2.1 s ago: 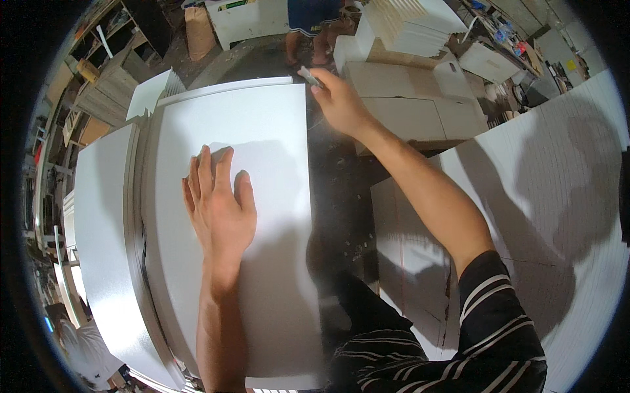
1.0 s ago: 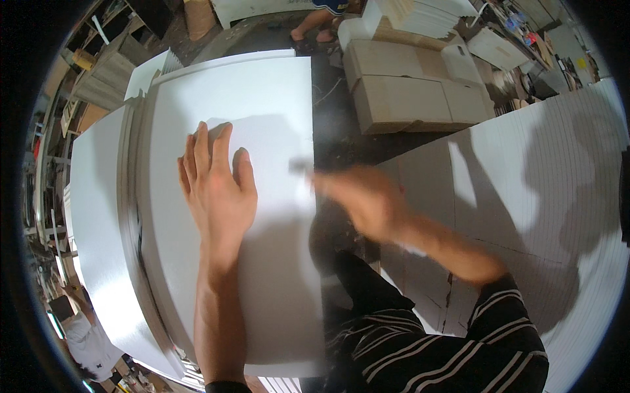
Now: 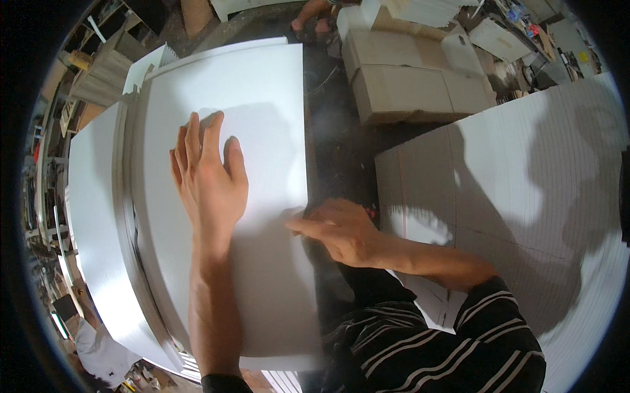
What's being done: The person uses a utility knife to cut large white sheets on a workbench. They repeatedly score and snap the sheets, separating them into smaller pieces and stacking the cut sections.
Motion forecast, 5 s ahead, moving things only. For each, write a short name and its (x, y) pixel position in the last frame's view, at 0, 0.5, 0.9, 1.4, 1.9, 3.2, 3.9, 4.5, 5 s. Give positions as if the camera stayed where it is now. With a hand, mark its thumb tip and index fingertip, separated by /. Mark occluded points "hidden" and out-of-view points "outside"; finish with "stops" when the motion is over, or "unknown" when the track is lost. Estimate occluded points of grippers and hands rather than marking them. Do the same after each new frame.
red and black utility knife: (307, 218) (321, 243) (324, 235) (315, 199) (327, 285) (315, 327) (357, 335) (337, 266) (357, 330)
large white notched panel: (234, 196) (234, 196) (234, 196) (234, 196) (234, 196) (234, 196) (244, 253) (221, 258) (145, 313)
left hand: (228, 143)/(216, 116) (229, 138)/(216, 113) (230, 132)/(218, 104) (230, 130)/(212, 103) (235, 126)/(219, 101) (228, 105)/(217, 84) (312, 236)/(290, 194) (284, 340)/(273, 327) (204, 374)/(192, 363)
right hand: (310, 217)/(288, 206) (309, 250)/(284, 241) (322, 240)/(292, 238) (320, 209)/(300, 192) (331, 283)/(306, 284) (326, 331)/(307, 329) (354, 336)/(347, 320) (321, 276)/(320, 265) (332, 340)/(300, 322)

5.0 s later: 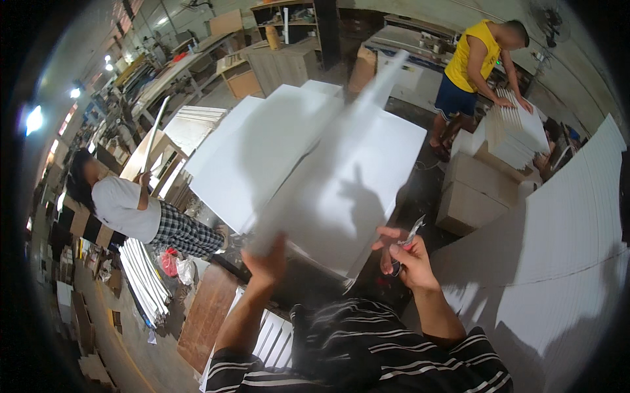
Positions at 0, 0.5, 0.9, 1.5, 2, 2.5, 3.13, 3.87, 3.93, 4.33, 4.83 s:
red and black utility knife: (405, 250) (375, 264) (331, 204) (342, 201) (334, 213) (339, 216) (359, 259) (419, 334) (431, 332) (427, 332) (394, 292)
large white notched panel: (330, 157) (270, 168) (269, 173) (269, 161) stops
large white notched panel: (215, 147) (215, 147) (215, 147) (215, 147) (245, 153) (229, 141) (178, 108) (370, 235) (380, 234) (405, 239) (334, 212)
left hand: (278, 231)/(273, 223) (196, 203)/(210, 204) (211, 215)/(208, 213) (195, 176)/(189, 172) (215, 162)/(213, 166) (209, 149)/(213, 146) (134, 146)/(136, 141) (312, 222)/(314, 220) (326, 229)/(330, 228) (333, 291)/(346, 235) (312, 274)/(314, 258)
right hand: (389, 247)/(378, 231) (364, 253)/(361, 241) (315, 197)/(331, 188) (332, 187)/(339, 188) (329, 198)/(335, 210) (331, 200)/(341, 208) (357, 242)/(363, 235) (407, 326)/(422, 305) (417, 330)/(432, 310) (409, 319)/(439, 304) (380, 281)/(383, 278)

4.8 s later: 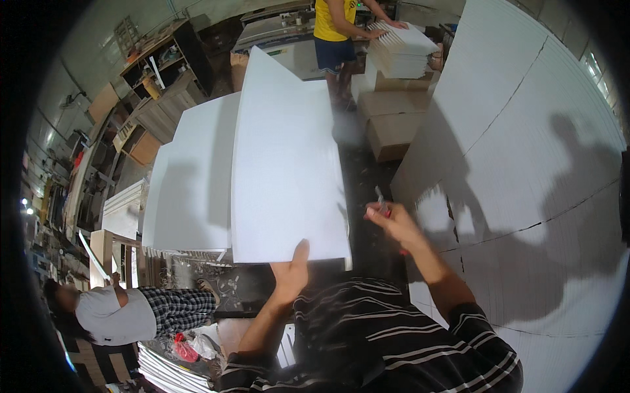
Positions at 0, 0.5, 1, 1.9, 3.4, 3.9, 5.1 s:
red and black utility knife: (384, 211) (388, 242) (380, 238) (328, 310) (354, 247) (361, 235) (358, 237)
large white notched panel: (285, 172) (332, 175) (328, 171) (324, 187) (313, 185) stops
left hand: (303, 243)/(295, 227) (300, 243)/(298, 233) (334, 232)/(333, 232) (377, 219)/(366, 209) (386, 191)/(371, 188) stops
right hand: (365, 208)/(366, 208) (370, 240)/(372, 242) (380, 213)/(374, 216) (345, 304)/(343, 302) (347, 250)/(361, 244) (351, 235)/(369, 230) (352, 236)/(362, 232)

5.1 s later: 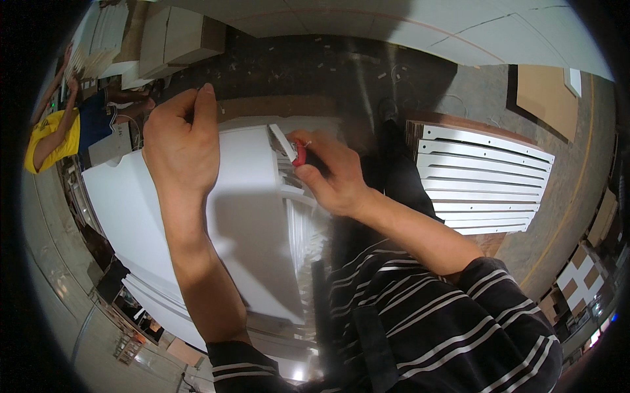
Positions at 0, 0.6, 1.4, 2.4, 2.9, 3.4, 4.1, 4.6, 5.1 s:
red and black utility knife: (298, 153) (340, 164) (299, 152) (293, 161) (290, 157) (294, 152) (345, 135) (273, 154) (278, 154)
left hand: (205, 88)/(202, 118) (204, 85)/(197, 115) (206, 86)/(196, 114) (204, 88)/(195, 121) (204, 89)/(197, 122) (205, 88)/(199, 120) (264, 119)/(256, 125) (191, 87)/(200, 98) (197, 79)/(198, 117)
right hand: (292, 173)/(291, 138) (342, 177)/(337, 154) (297, 165)/(295, 134) (290, 182)/(285, 137) (286, 179)/(284, 137) (295, 171)/(290, 141) (350, 144)/(343, 120) (273, 176)/(268, 133) (275, 174)/(272, 136)

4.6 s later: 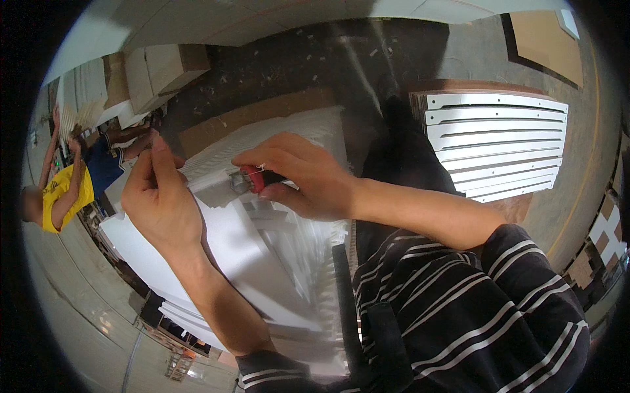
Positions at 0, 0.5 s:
left hand: (158, 139)/(173, 142) (158, 133)/(175, 163)

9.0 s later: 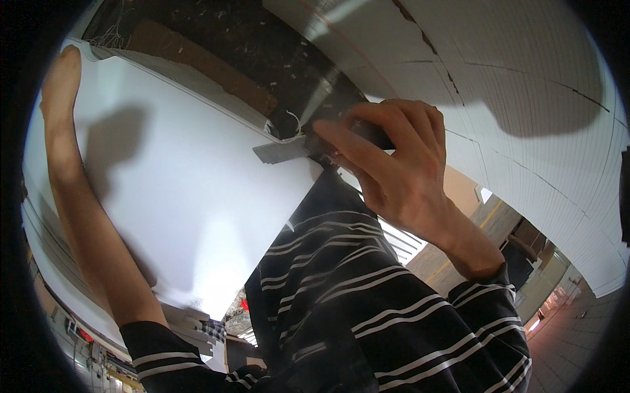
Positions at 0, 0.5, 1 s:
red and black utility knife: (327, 140) (308, 127) (274, 101)
right hand: (340, 146)/(324, 129) (329, 134)/(303, 115) (303, 106)/(275, 89)

